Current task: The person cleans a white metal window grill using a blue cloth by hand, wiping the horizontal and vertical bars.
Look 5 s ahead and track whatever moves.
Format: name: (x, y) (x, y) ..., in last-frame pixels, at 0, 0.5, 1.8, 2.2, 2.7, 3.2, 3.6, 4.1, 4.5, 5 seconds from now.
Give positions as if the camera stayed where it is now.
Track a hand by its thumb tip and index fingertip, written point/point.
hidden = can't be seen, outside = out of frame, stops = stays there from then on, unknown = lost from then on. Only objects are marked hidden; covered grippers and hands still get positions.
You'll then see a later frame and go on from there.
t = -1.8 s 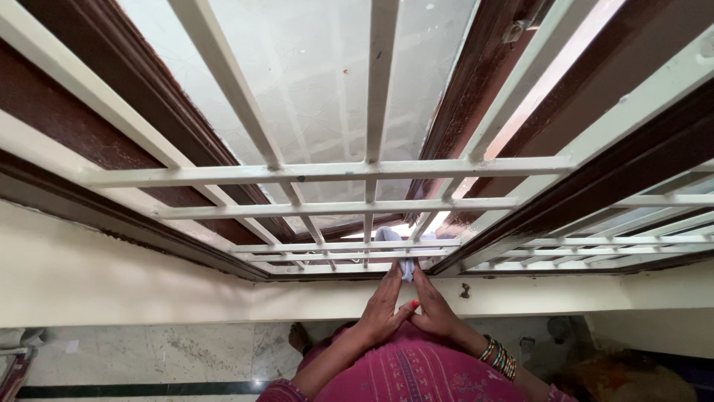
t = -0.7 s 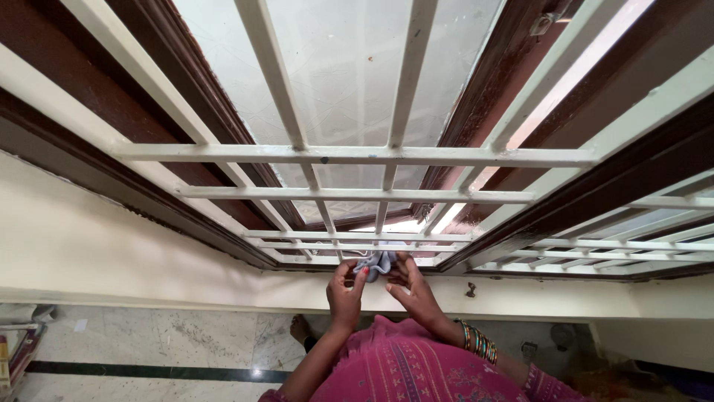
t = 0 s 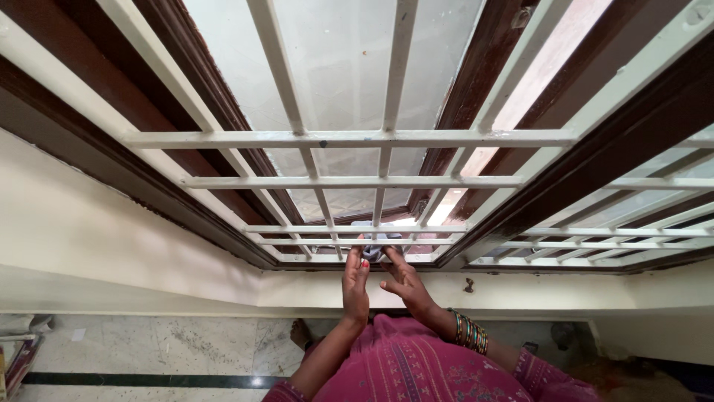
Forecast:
light blue cloth: (376, 241) (381, 251) (382, 254) (373, 241) (378, 255) (376, 253) (376, 254) (380, 256) (370, 249) (358, 269)
left hand: (366, 262)/(359, 240) (369, 262)/(366, 247) (368, 258)/(365, 249) (367, 251)/(363, 244) (369, 257)/(365, 251) (367, 259)/(361, 251) (366, 256)/(361, 249) (372, 261)/(368, 251) (373, 255)/(368, 243) (345, 266)/(338, 261)
right hand: (383, 285)/(387, 250) (378, 290)/(378, 249) (376, 293)/(377, 249) (380, 293)/(382, 250) (380, 294)/(381, 251) (376, 294)/(376, 250) (378, 294)/(380, 249) (377, 297)/(382, 251) (379, 292)/(386, 250) (374, 304)/(373, 257)

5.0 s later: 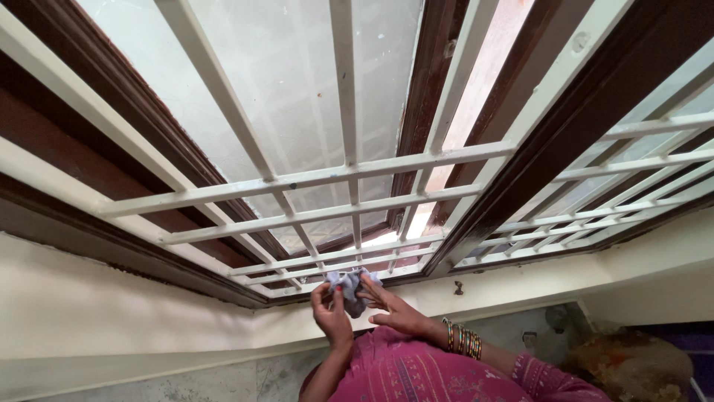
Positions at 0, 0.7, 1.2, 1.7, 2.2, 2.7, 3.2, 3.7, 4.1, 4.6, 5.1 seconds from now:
light blue cloth: (351, 289) (339, 275) (347, 277) (348, 280) (419, 267) (402, 276) (387, 259) (346, 266) (270, 281) (297, 275) (345, 262)
left hand: (338, 288)/(331, 284) (324, 278)/(315, 272) (326, 275)/(320, 269) (338, 282)/(325, 273) (417, 278)/(402, 274) (403, 289)/(403, 284) (365, 266)/(348, 260) (321, 275)/(319, 268) (248, 281)/(237, 282) (265, 285)/(267, 274) (333, 274)/(328, 269)
right hand: (373, 322)/(364, 275) (348, 315)/(339, 268) (343, 309)/(340, 267) (348, 316)/(344, 271) (427, 283)/(429, 267) (423, 267)/(415, 253) (424, 261)/(423, 258) (379, 265)/(373, 255) (305, 284)/(294, 267) (335, 282)/(323, 268) (389, 269)/(382, 261)

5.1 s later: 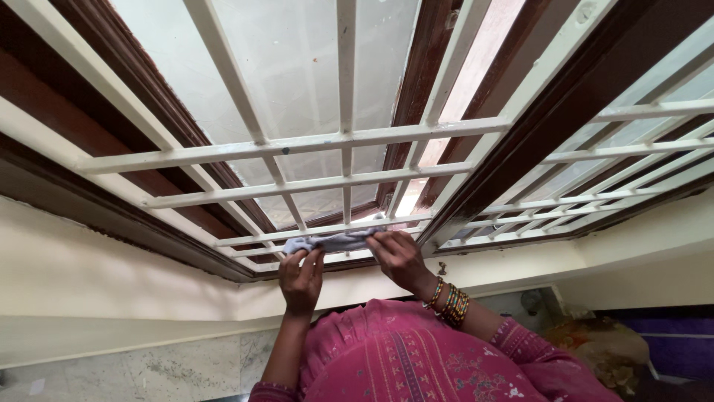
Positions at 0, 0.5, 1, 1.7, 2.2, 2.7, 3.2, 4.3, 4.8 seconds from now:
light blue cloth: (334, 241) (416, 245) (356, 236) (264, 250) (375, 234) (395, 227) (266, 250) (411, 233) (384, 238)
left hand: (321, 253)/(316, 249) (400, 262)/(403, 257) (334, 248)/(336, 235) (248, 256)/(245, 247) (356, 237)/(359, 226) (378, 235)/(380, 222) (250, 254)/(248, 249) (392, 235)/(392, 225) (365, 235)/(358, 235)
right hand: (376, 248)/(369, 240) (454, 250)/(447, 238) (380, 242)/(375, 229) (300, 258)/(280, 240) (403, 236)/(395, 223) (409, 232)/(415, 214) (299, 252)/(289, 237) (438, 238)/(434, 226) (407, 249)/(406, 229)

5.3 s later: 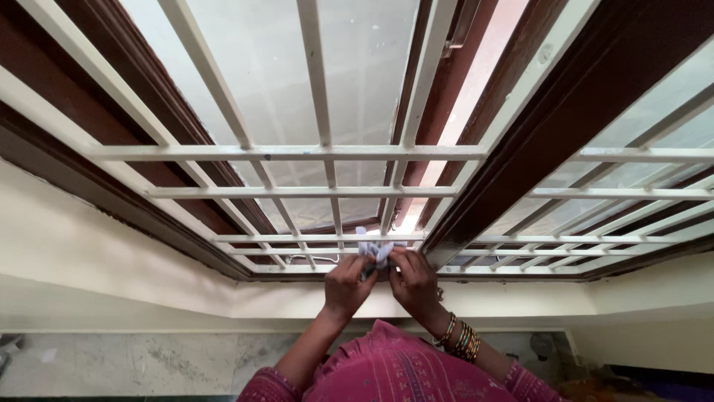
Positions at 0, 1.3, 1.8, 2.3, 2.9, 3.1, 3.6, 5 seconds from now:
light blue cloth: (377, 250) (298, 243) (303, 260) (231, 242) (303, 247) (355, 247) (387, 204) (328, 215)
left hand: (375, 272)/(372, 260) (310, 271)/(296, 252) (306, 285)/(297, 271) (240, 260)/(216, 241) (311, 275)/(297, 252) (352, 279)/(346, 253) (400, 254)/(384, 205) (365, 272)/(327, 215)
right hand: (393, 268)/(391, 251) (306, 281)/(308, 245) (316, 276)/(314, 264) (253, 264)/(238, 248) (329, 264)/(318, 252) (379, 262)/(373, 252) (407, 228)/(410, 204) (349, 229)/(353, 204)

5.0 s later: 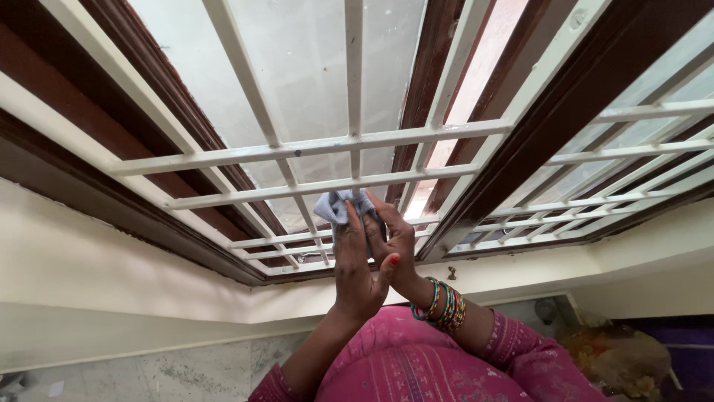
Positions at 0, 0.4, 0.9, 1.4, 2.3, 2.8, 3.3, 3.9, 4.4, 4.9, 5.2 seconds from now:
light blue cloth: (347, 209) (344, 228) (348, 222) (315, 246) (298, 244) (288, 224) (262, 250) (250, 250) (229, 230) (253, 264) (204, 204)
left hand: (394, 258)/(346, 208) (386, 254)/(339, 212) (382, 252)/(340, 206) (336, 276)/(282, 247) (333, 270)/(295, 237) (311, 257)/(279, 210) (265, 282)/(216, 248) (276, 268)/(243, 238) (264, 263)/(222, 222) (263, 273)/(232, 262) (202, 213)/(187, 212)
right hand: (368, 219)/(368, 195) (363, 224)/(359, 206) (362, 218)/(363, 201) (349, 242)/(351, 223) (322, 254)/(317, 227) (304, 234)/(307, 198) (300, 247)/(305, 233) (269, 277)/(257, 242) (253, 270)/(246, 220) (278, 266)/(276, 253) (236, 226)/(210, 215)

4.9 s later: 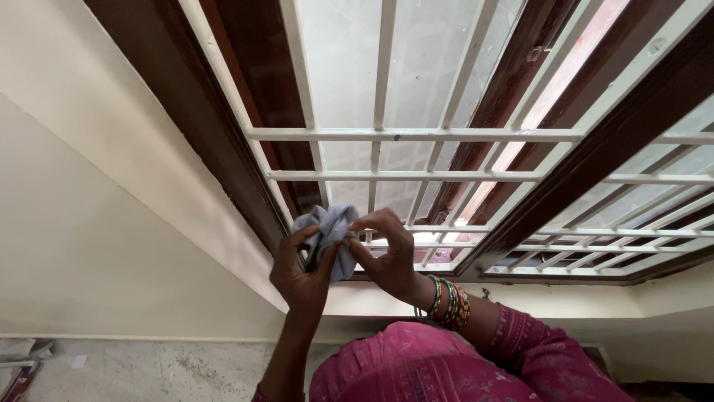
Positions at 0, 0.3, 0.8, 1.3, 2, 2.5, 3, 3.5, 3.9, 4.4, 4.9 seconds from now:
light blue cloth: (330, 234) (307, 171) (361, 170) (510, 172) (352, 182) (309, 175) (474, 163) (468, 176) (337, 179) (401, 175) (495, 162)
left hand: (334, 245)/(312, 230) (298, 181)/(289, 176) (366, 185)/(363, 181) (500, 190)/(516, 182) (338, 190)/(343, 186) (321, 189)/(315, 181) (474, 183)/(483, 175) (449, 193)/(464, 182) (328, 191)/(331, 184) (394, 190)/(392, 184) (497, 182)/(503, 162)
right hand: (351, 240)/(355, 226) (331, 194)/(318, 178) (393, 195)/(378, 180) (518, 191)/(523, 188) (383, 196)/(380, 193) (355, 199)/(339, 185) (497, 186)/(498, 176) (494, 197)/(495, 187) (382, 205)/(363, 187) (444, 204)/(435, 190) (506, 190)/(539, 162)

